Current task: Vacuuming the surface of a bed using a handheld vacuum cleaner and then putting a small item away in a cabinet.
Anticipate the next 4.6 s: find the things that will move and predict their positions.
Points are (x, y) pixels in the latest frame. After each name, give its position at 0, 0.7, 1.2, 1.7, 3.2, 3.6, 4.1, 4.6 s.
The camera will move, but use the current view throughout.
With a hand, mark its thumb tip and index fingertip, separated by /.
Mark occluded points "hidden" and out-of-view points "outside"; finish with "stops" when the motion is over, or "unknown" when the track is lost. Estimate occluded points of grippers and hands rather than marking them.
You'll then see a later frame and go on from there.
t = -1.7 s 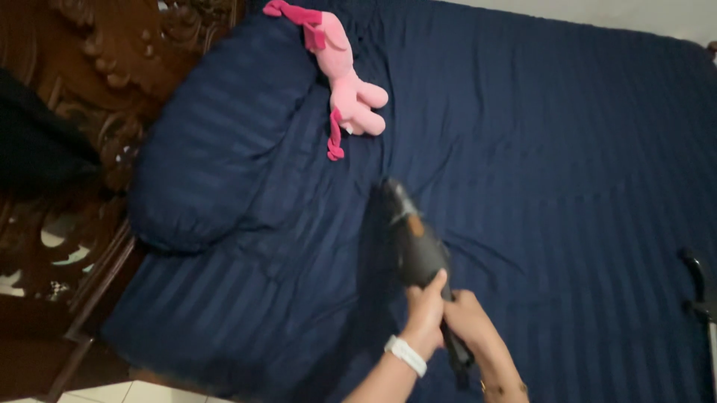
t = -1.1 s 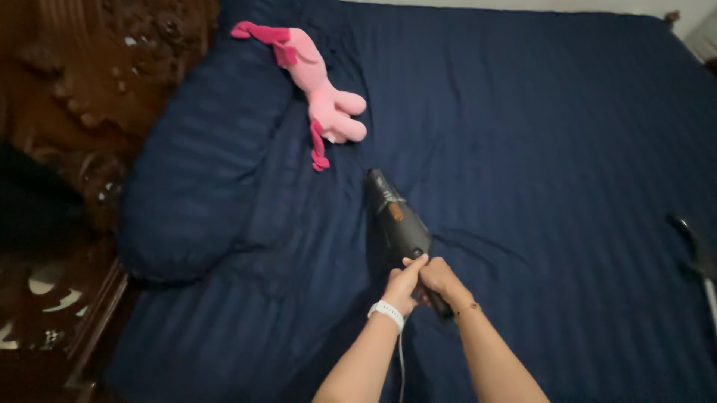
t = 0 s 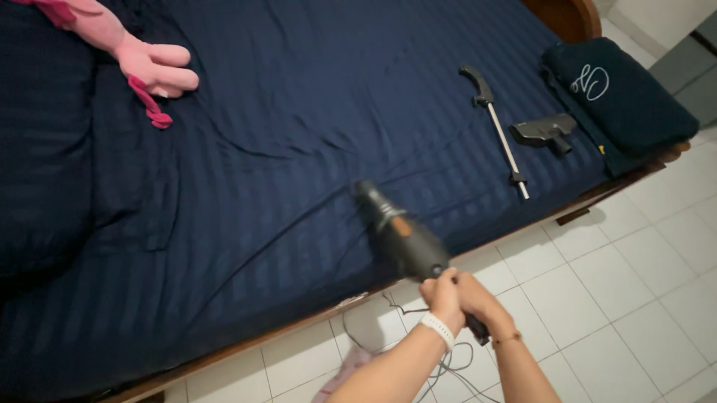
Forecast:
dark gray handheld vacuum cleaner: (411, 241) (314, 265) (362, 258) (156, 360) (509, 272) (558, 262) (695, 194) (674, 170)
left hand: (452, 268)/(453, 278) (360, 272)/(361, 278) (386, 268)/(383, 278) (209, 343)/(214, 342) (534, 304)/(523, 300) (580, 292)/(565, 289) (716, 232)/(662, 215) (699, 191)/(668, 198)
right hand: (442, 283)/(447, 287) (353, 296)/(368, 304) (383, 308)/(399, 313) (218, 402)/(232, 386) (519, 324)/(530, 352) (576, 319)/(580, 337) (705, 245)/(692, 260) (706, 203)/(707, 218)

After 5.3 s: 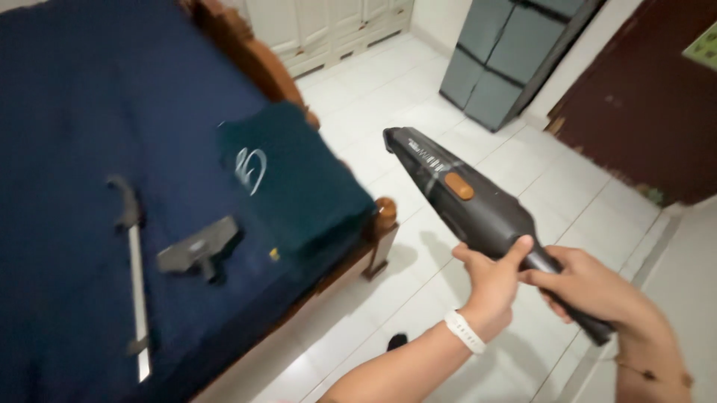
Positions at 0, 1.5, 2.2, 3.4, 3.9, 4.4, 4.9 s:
dark gray handheld vacuum cleaner: (474, 205) (304, 50) (233, 99) (143, 79) (147, 169) (152, 162) (131, 123)
left hand: (526, 239)/(479, 236) (319, 41)/(317, 87) (225, 95)/(243, 117) (155, 53)/(176, 96) (143, 154)/(179, 188) (134, 145)/(181, 173) (119, 106)/(152, 134)
right hand: (519, 273)/(530, 278) (346, 42)/(351, 45) (245, 64)/(255, 56) (175, 64)/(183, 60) (162, 138)/(169, 135) (152, 126)/(153, 124) (131, 89)/(130, 91)

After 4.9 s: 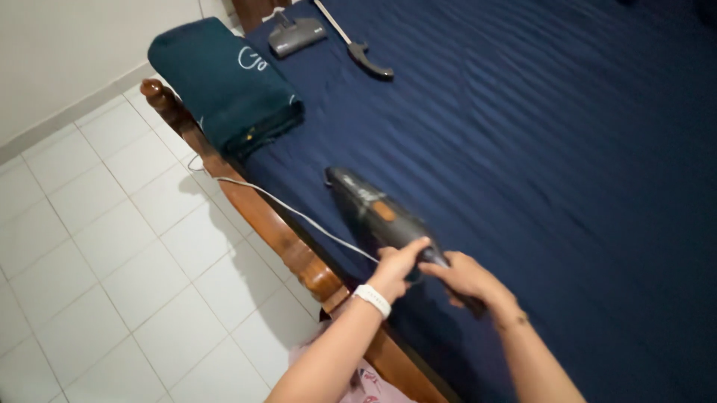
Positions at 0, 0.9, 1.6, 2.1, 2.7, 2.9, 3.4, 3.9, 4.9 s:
dark gray handheld vacuum cleaner: (392, 223) (574, 357) (572, 362) (523, 361) (483, 295) (565, 319) (534, 292) (462, 198) (441, 184)
left hand: (425, 240)/(391, 247) outside/(590, 402) outside/(592, 402) outside/(561, 393) (505, 338)/(469, 316) (564, 355)/(560, 342) (471, 271)/(461, 257) (381, 243)/(388, 225) (374, 210)/(378, 208)
right hand: (421, 265)/(436, 275) outside outside outside (507, 375)/(517, 367) (546, 386)/(549, 390) (523, 356)/(527, 358) (451, 249)/(456, 256) (430, 225)/(440, 241)

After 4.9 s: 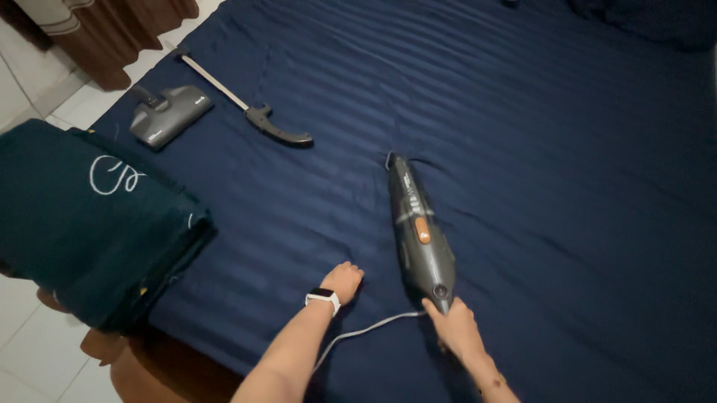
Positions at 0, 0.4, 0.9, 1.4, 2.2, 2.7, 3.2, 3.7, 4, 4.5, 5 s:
dark gray handheld vacuum cleaner: (422, 246) (409, 200) (390, 212) (384, 271) (342, 168) (330, 182) (363, 200) (322, 111) (338, 127) (377, 217) (478, 252)
left hand: (353, 282)/(356, 278) (351, 291)/(355, 285) (339, 290)/(336, 270) (334, 280)/(337, 245) (338, 282)/(340, 253) (344, 279)/(348, 250) (344, 277)/(345, 248) (346, 291)/(349, 258) (343, 288)/(346, 256) (347, 286)/(353, 256) (398, 272)/(402, 260)
right hand: (425, 300)/(441, 314) (407, 244)/(420, 263) (392, 257)/(404, 273) (388, 326)/(405, 333) (353, 206)/(375, 220) (352, 219)/(370, 223) (393, 239)/(416, 232) (328, 145)/(348, 165) (352, 165)/(368, 180) (410, 258)/(433, 253) (481, 294)/(491, 320)

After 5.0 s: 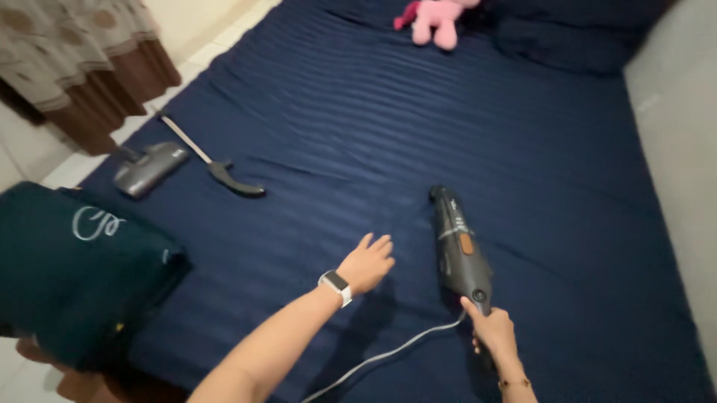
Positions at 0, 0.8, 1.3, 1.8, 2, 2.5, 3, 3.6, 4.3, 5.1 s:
dark gray handheld vacuum cleaner: (463, 256) (467, 236) (461, 204) (553, 296) (608, 330) (537, 352) (540, 347) outside outside outside
left hand: (381, 272)/(386, 261) (434, 286)/(431, 282) (409, 293)/(412, 283) (420, 298)/(430, 286) (419, 294)/(431, 283) (444, 300)/(458, 294) (432, 298)/(449, 295) (457, 325)/(465, 322) (461, 337)/(475, 335) (447, 322)/(465, 315)
right hand: (464, 299)/(474, 327) (468, 282)/(480, 302) (457, 245)/(469, 271) (547, 340)/(555, 369) (586, 366)/outside (510, 397)/outside (505, 380)/outside outside outside outside

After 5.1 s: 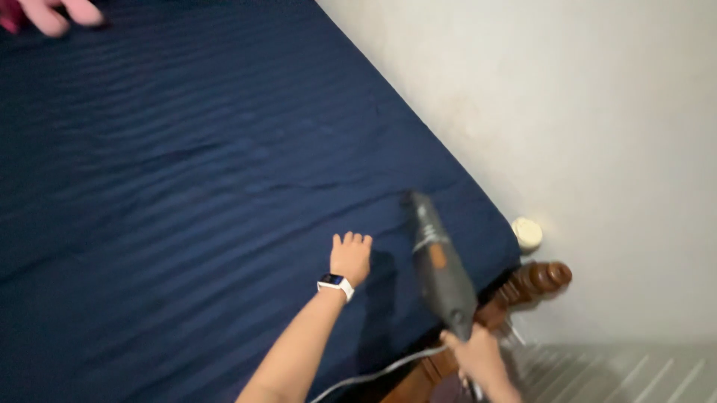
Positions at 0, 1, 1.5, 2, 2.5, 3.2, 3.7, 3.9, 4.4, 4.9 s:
dark gray handheld vacuum cleaner: (441, 272) (395, 123) (301, 131) (352, 101) (316, 91) (263, 94) (196, 101) (274, 66) (318, 76) (210, 90)
left hand: (364, 257)/(365, 240) (319, 236)/(314, 222) (311, 227)/(304, 217) (299, 232)/(291, 211) (305, 239)/(293, 211) (296, 236)/(289, 214) (298, 245)/(289, 219) (281, 225)/(272, 221) (255, 192)/(231, 164) (268, 187)/(245, 161)
right hand: (443, 332)/(456, 340) (392, 155)/(400, 169) (333, 161)/(341, 158) (361, 124)/(374, 138) (332, 123)/(346, 132) (280, 122)/(297, 133) (222, 124)/(246, 131) (281, 92)/(293, 100) (334, 103)/(343, 111) (237, 113)/(254, 115)

